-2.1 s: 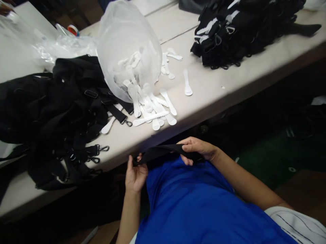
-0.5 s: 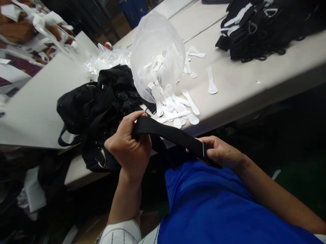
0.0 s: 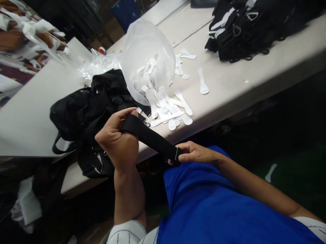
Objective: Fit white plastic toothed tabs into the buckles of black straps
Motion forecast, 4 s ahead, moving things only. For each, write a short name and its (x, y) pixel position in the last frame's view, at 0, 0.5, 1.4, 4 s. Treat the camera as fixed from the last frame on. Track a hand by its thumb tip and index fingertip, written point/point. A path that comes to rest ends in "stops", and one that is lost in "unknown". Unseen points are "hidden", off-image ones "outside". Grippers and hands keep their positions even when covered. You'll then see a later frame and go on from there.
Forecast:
black strap with metal buckle: (153, 138) (165, 142) (152, 149) (163, 175)
left hand: (135, 115)/(135, 109) (132, 134)/(130, 128) (112, 130)/(117, 127) unknown
right hand: (179, 161)/(175, 162) (191, 142)/(187, 148) (196, 156)/(181, 143) (152, 163)/(154, 162)

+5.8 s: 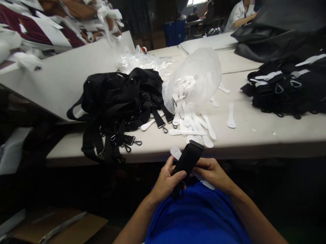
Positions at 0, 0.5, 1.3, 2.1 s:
black strap with metal buckle: (186, 163) (192, 175) (199, 197) (199, 207)
white plastic toothed tab: (196, 174) (199, 189) (201, 185) (202, 189)
left hand: (187, 171)/(183, 158) (192, 180)/(191, 175) (201, 191)/(201, 181) (201, 186)/(200, 190)
right hand: (190, 169)/(187, 171) (203, 190)/(196, 185) (202, 185)/(201, 187) (203, 188)/(207, 195)

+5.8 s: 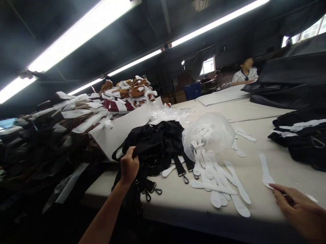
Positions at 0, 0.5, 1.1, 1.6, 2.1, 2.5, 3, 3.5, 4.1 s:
black strap with metal buckle: (137, 155) (114, 159) (181, 172) outside (212, 215) (210, 219) (199, 220) outside (220, 232)
left hand: (135, 152)/(137, 149) (112, 157)/(103, 169) (172, 187)/(163, 166) outside (217, 227)/(221, 214) (210, 210)/(209, 189) (185, 183)/(183, 176) outside/(217, 210) (220, 222)/(229, 218)
right hand: (274, 195)/(271, 186) (231, 212)/(228, 190) (205, 229)/(198, 223) outside/(230, 215) (221, 239)/(212, 243) (227, 241)/(202, 238) outside outside outside

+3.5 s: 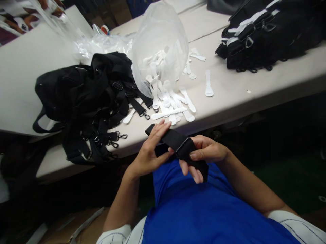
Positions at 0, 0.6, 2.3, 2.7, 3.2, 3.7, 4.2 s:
black strap with metal buckle: (177, 144) (173, 139) (157, 153) (157, 146) (157, 132) (157, 119) (140, 121)
white plastic toothed tab: (188, 100) (188, 100) (188, 100) (188, 99) (190, 82) (178, 133) (161, 130)
left hand: (170, 149)/(169, 127) (173, 133)/(179, 128) (162, 159)/(165, 162) unknown
right hand: (194, 156)/(175, 153) (177, 146)/(175, 145) (188, 148)/(193, 152) (182, 97)/(188, 94) (186, 87)/(187, 94) (173, 132)/(176, 138) (182, 93)/(182, 86)

